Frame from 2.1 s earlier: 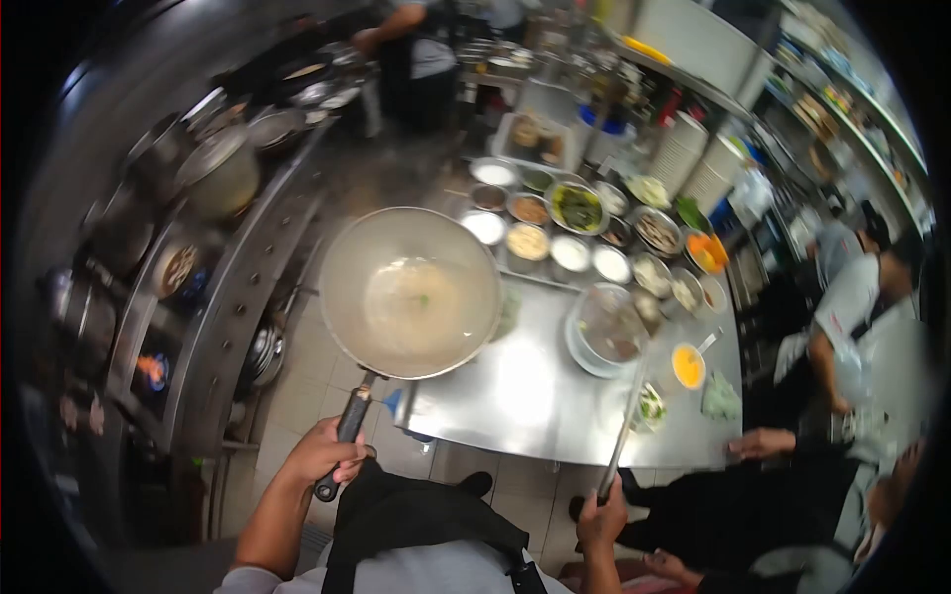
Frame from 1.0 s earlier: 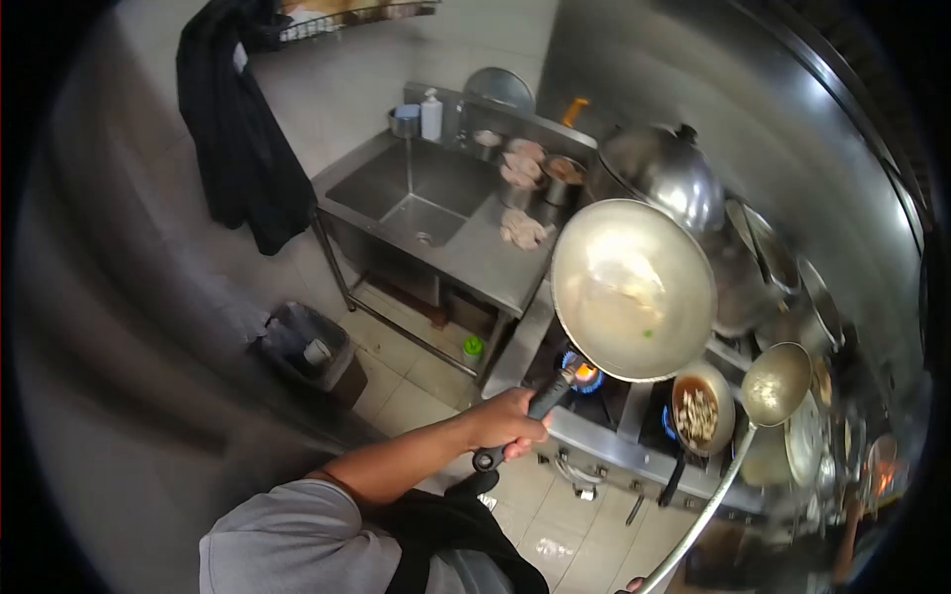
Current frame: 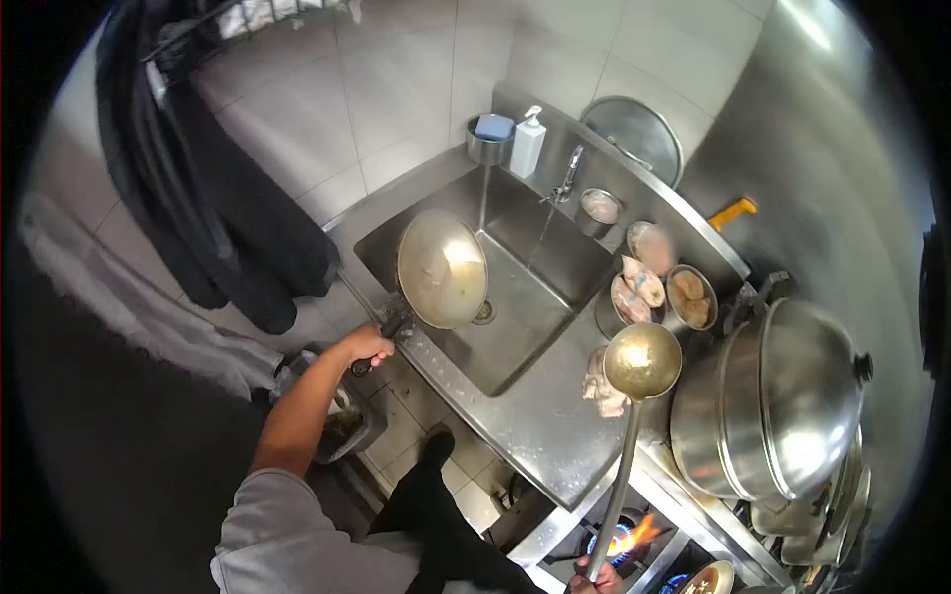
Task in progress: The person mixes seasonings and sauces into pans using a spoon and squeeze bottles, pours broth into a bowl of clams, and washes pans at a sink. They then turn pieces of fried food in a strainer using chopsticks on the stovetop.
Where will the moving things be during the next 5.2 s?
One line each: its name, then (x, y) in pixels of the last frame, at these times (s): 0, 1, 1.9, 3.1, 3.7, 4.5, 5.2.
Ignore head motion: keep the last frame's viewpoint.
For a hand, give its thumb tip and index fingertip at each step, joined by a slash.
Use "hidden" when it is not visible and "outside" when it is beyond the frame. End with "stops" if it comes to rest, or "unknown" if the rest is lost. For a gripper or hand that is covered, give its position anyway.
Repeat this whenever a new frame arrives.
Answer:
large silver wok pan with black handle: (441, 269) (463, 255) (504, 262) (466, 251) (481, 242) (523, 246) (632, 478)
long-handled metal ladle: (632, 431) (533, 244) (526, 319) (558, 260) (553, 263) hidden (852, 490)
left hand: (392, 345)/(383, 348) (423, 306)/(416, 312) (473, 321)/(463, 321) (401, 309)/(392, 311) (414, 299)/(410, 294) (471, 340)/(463, 336) (517, 579)/(509, 592)
right hand: (580, 580)/(581, 567) (496, 297)/(505, 300) (508, 360)/(509, 368) (524, 328)/(545, 317) (532, 321)/(535, 317) (837, 549)/(847, 542) (833, 527)/(838, 522)

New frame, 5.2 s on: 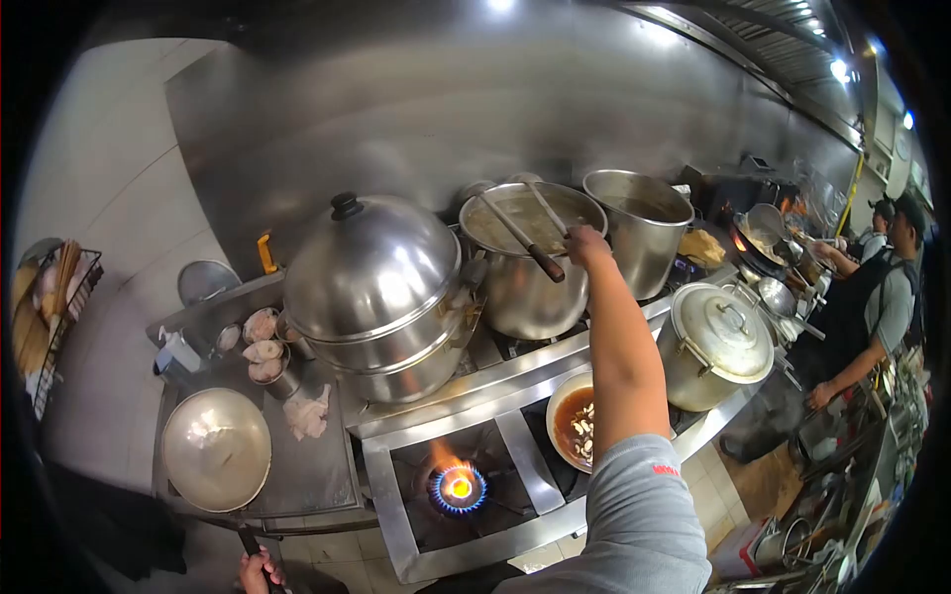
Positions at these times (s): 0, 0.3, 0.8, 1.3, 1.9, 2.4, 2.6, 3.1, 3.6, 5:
large silver wok pan with black handle: (217, 450) (228, 474) (299, 546) (314, 571) (319, 591) (341, 590) (381, 568) (570, 462) (606, 420) (605, 415)
small frying pan of mushrooms in sauce: (576, 423) (576, 423) (600, 426) (572, 439) (478, 480) (458, 483) (469, 480) (454, 486) stops
left hand: (257, 552)/(264, 564) (283, 586)/(283, 580) outside outside outside outside outside (583, 585)/(577, 579) (631, 504)/(628, 503) (481, 579)/(465, 575)
right hand: (569, 243)/(573, 233) (628, 393)/(646, 362) (602, 519)/(606, 522) (587, 538)/(594, 543) (515, 580)/(523, 580) (485, 583)/(492, 582) (484, 583)/(491, 581) (597, 542)/(597, 540) (611, 501)/(601, 498) (579, 530)/(567, 538)

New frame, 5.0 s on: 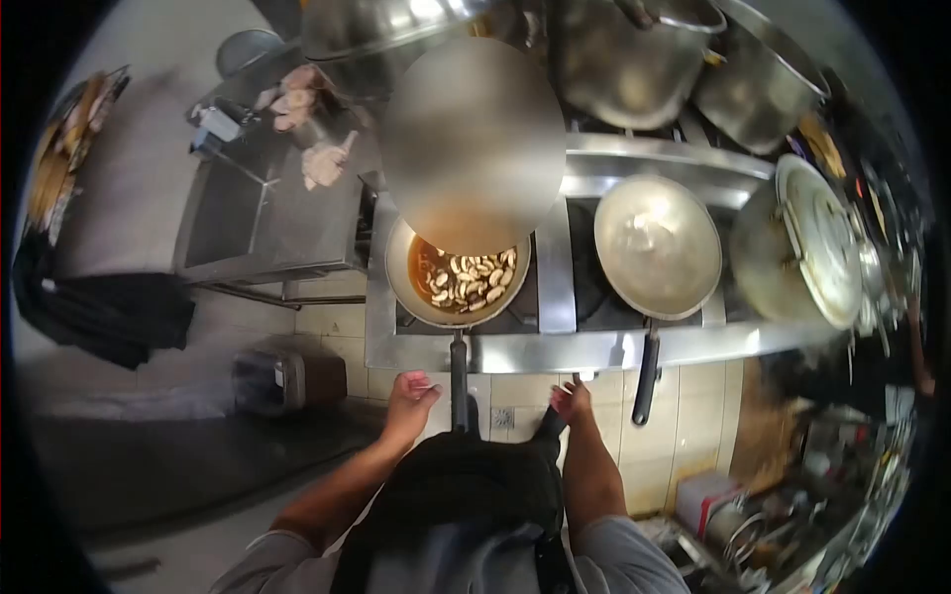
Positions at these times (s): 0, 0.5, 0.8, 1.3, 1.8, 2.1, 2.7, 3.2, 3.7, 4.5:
left hand: (436, 388)/(421, 375) (474, 413)/(475, 406) (468, 394)/(456, 400) (470, 401)/(461, 405) (468, 398)/(455, 404) (489, 395)/(479, 399) (491, 470)/(490, 466) (575, 537)/(573, 531) (624, 561)/(625, 547) (702, 443)/(690, 436)
right hand: (579, 374)/(563, 378) (514, 364)/(507, 358) (503, 394)/(531, 382) (575, 514)/(569, 517) (586, 540)/(585, 538) (580, 534)/(580, 536) (563, 565)/(572, 562) outside outside (815, 489)/(821, 482)

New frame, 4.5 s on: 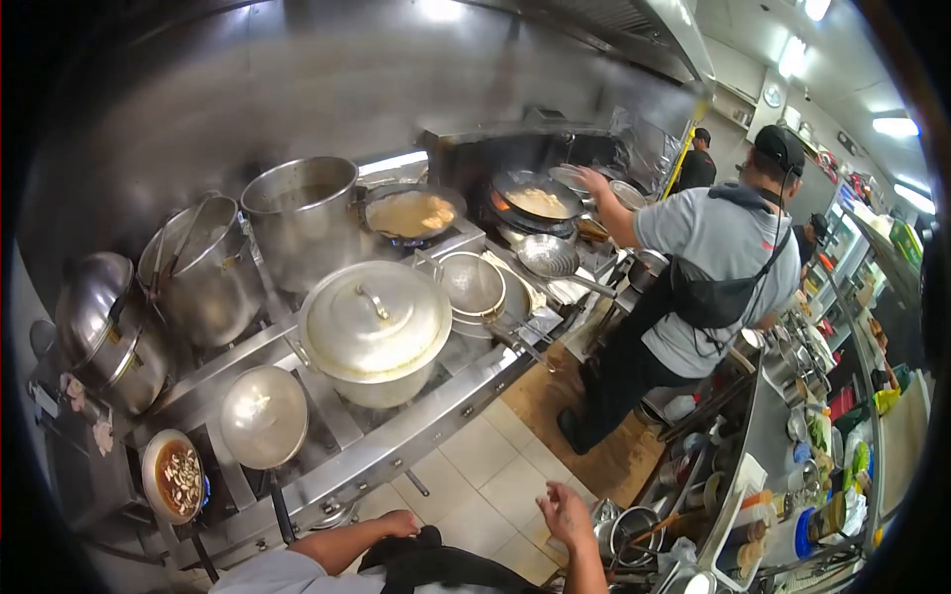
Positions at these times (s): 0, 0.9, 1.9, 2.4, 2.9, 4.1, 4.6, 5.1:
wire mesh strainer with handle: (468, 284) (468, 284) (439, 175) hidden hidden hidden (440, 203) (444, 200)
left hand: (419, 529)/(407, 529) (427, 554)/(424, 561) (434, 562)/(438, 567) unknown
right hand: (539, 497)/(550, 483) (542, 341)/(537, 352) (499, 212)/(498, 216) unknown

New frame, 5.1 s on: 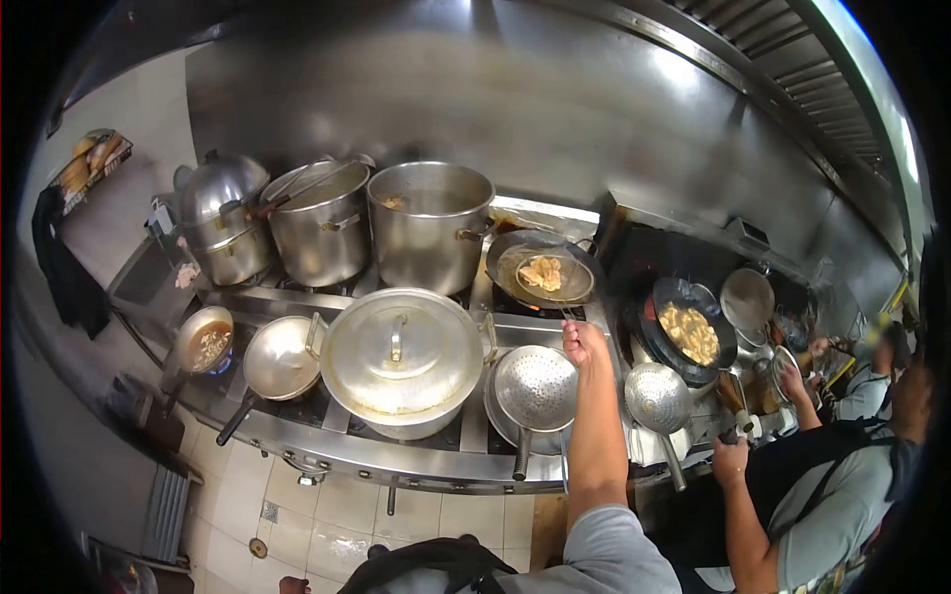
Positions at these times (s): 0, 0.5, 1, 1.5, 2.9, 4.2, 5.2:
wire mesh strainer with handle: (554, 276) (566, 274) (595, 335) (542, 393) (547, 402) stops
golden fried food pieces: (541, 273) (554, 270) (575, 327) (526, 383) (536, 385) stops
long wooden chopsticks: hidden hidden hidden hidden hidden outside (574, 535)
metal tongs with black grips: hidden hidden hidden hidden hidden outside (566, 500)
left hand: (309, 584)/(304, 580) (312, 556)/(313, 559) (327, 536)/(323, 538) (292, 502)/(287, 501) outside outside (529, 542)/(537, 519)
right hand: (569, 320)/(566, 319) (576, 326)/(573, 327) (580, 452)/(573, 457) (522, 488)/(510, 489) outside outside (522, 576)/(516, 570)

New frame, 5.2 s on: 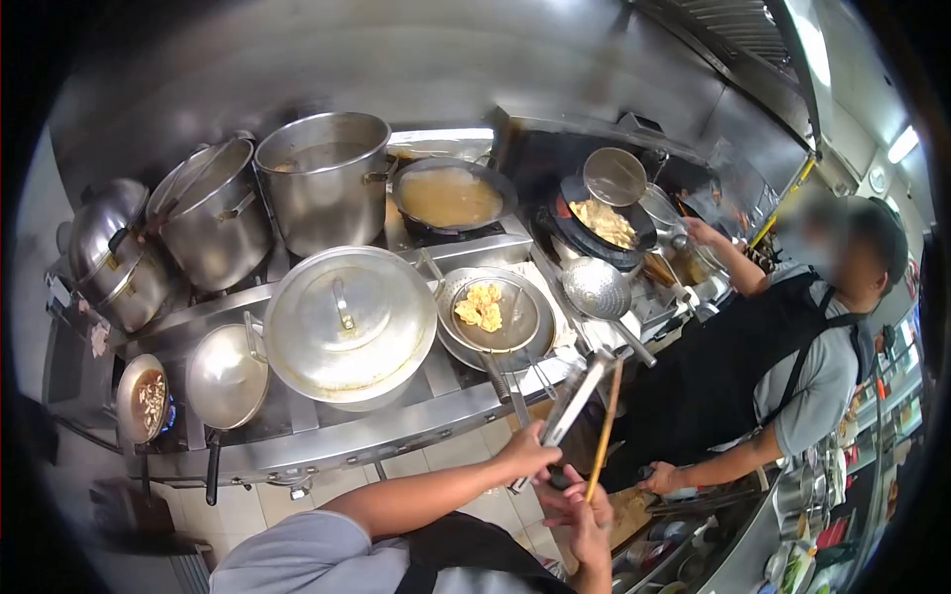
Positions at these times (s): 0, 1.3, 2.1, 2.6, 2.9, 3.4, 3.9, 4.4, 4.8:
long wooden chopsticks: (605, 429) (517, 266) (506, 274) (508, 273) (515, 268) (524, 260) (519, 281) (510, 274) (514, 284)
metal tongs with black grips: (574, 402) (498, 317) (492, 321) (492, 320) (496, 317) (494, 320) stops
left hand: (561, 454)/(552, 432) (499, 334)/(486, 326) (497, 341)/(479, 329) (498, 340)/(479, 328) (491, 332)/(482, 328) (496, 343)/(481, 332) (496, 342)/(482, 333) (498, 346)/(482, 336) (499, 349)/(480, 339)
right hand: (579, 487)/(568, 484) (515, 247)/(514, 251) (512, 257)/(510, 261) (517, 256)/(514, 259) (516, 256)/(515, 260) (525, 249)/(523, 253) (522, 267)/(521, 270) (517, 259)/(516, 261) (519, 264)/(519, 269)

